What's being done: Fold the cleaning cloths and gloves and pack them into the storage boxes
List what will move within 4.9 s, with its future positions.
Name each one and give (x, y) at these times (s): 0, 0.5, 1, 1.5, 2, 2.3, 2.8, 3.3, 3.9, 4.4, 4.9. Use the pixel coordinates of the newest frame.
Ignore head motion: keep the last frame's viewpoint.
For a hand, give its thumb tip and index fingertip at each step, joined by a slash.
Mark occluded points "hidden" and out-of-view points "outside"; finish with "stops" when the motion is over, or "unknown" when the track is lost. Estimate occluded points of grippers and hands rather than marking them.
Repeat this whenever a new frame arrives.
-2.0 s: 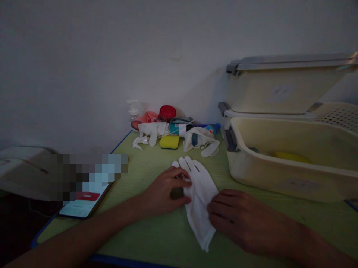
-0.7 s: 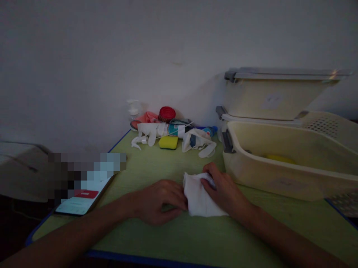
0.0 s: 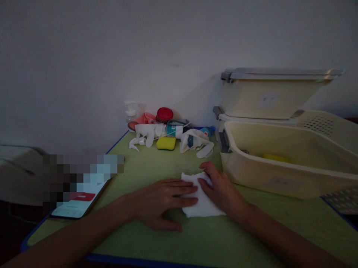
white fabric glove: (201, 197) (202, 197) (198, 196) (196, 196) (197, 197) (198, 195) (196, 198) (195, 196) (196, 195) (196, 193) (191, 201)
left hand: (181, 230)/(199, 202) (186, 228)/(198, 207) (181, 180)/(183, 172) (176, 177)/(180, 170) (186, 190)/(194, 183) (195, 244)/(208, 204) (193, 240)/(210, 208) (186, 220)/(201, 195) (183, 216)/(201, 194) (190, 192)/(193, 188) (180, 187)/(188, 178)
right hand: (202, 179)/(197, 169) (199, 178)/(198, 164) (204, 176)/(200, 166) (203, 176)/(202, 174) (201, 177)/(200, 180) (201, 176)/(199, 179) (202, 194)/(186, 178) (206, 206)/(200, 203) (216, 209)/(203, 205) (208, 179)/(204, 178) (200, 184)/(197, 179)

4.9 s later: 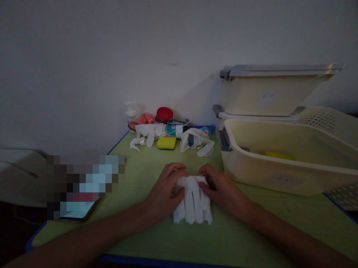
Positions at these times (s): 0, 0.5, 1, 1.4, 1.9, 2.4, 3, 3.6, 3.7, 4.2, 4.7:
left hand: (181, 186)/(189, 177) (197, 224)/(207, 193) (196, 223)/(203, 188) (192, 223)/(202, 201) (196, 216)/(199, 213) (188, 196)/(192, 197) (193, 206)/(196, 205) (195, 210)/(199, 211) (194, 212)/(201, 199) (194, 216)/(204, 187) (179, 183)/(177, 173)
right hand: (201, 183)/(198, 178) (202, 182)/(198, 175) (205, 185)/(203, 178) (203, 192)/(204, 178) (204, 194)/(208, 182) (201, 195)/(208, 190) (202, 199)/(203, 199) (200, 200)/(206, 203) (200, 200)/(202, 199) (201, 200)/(201, 189) (206, 199)/(210, 198)

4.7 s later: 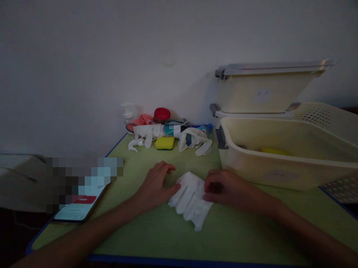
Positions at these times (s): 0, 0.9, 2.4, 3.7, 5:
left hand: (177, 183)/(176, 173) (184, 208)/(181, 173) (182, 194)/(184, 166) (183, 195)/(184, 165) (185, 195)/(186, 191)
right hand: (204, 197)/(208, 196) (202, 198)/(190, 174) (196, 194)/(189, 175) (197, 194)/(190, 176) (203, 196)/(198, 192)

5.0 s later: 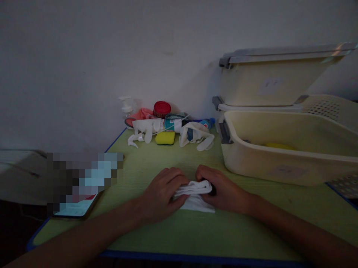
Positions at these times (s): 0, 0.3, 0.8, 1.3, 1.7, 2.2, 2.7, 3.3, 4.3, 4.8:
white fabric glove: (195, 194) (194, 196) (193, 200) (193, 201) (194, 200) (191, 200) (193, 188) (193, 176) (187, 212) (186, 207)
left hand: (187, 191)/(189, 187) (183, 188)/(187, 190) (184, 199)/(187, 204) (183, 212)/(188, 207) (182, 201)/(188, 208) (189, 209)/(193, 186) (186, 192)/(184, 183) (187, 178)/(181, 179) (202, 236)/(202, 225) (194, 251)/(200, 222)
right hand: (206, 192)/(201, 188) (205, 193)/(198, 189) (209, 198)/(201, 210) (208, 214)/(202, 215) (207, 209)/(212, 219) (199, 205)/(215, 203) (202, 195)/(201, 188) (201, 177)/(199, 166) (192, 198)/(197, 198) (193, 189)/(196, 198)

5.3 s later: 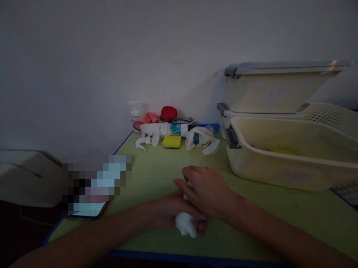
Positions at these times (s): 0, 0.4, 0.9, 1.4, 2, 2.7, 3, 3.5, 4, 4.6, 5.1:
white fabric glove: (187, 217) (198, 209) (200, 220) (199, 224) (201, 211) (199, 197) (195, 184) (195, 179) (195, 177) (190, 184) (187, 195)
right hand: (176, 180)/(185, 184) (184, 171)/(192, 185) (175, 184)/(175, 197) (174, 184)/(168, 196) (188, 169)/(188, 177) (194, 159)/(191, 164) (192, 162)/(196, 168) (199, 156)/(202, 178) (199, 154)/(202, 174) (192, 169)/(198, 187) (190, 173)/(196, 196)

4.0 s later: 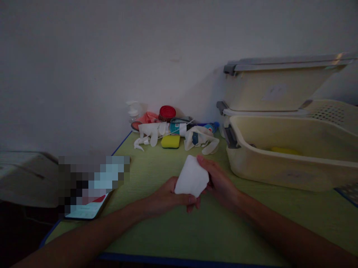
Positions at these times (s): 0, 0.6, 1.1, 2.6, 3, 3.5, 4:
white fabric glove: (192, 178) (187, 185) (184, 197) (193, 176) (190, 179) (183, 192) (185, 185)
left hand: (201, 197)/(200, 196) (195, 208)/(203, 204) (195, 194)/(200, 196) (201, 197)/(207, 196) (181, 183)/(207, 187) (188, 188)/(191, 176) (187, 171)/(181, 167)
right hand: (195, 154)/(200, 175) (189, 169)/(195, 188) (187, 174)/(193, 198) (199, 153)/(199, 177) (200, 160)/(197, 171) (199, 182)/(187, 169) (189, 167)/(190, 162)

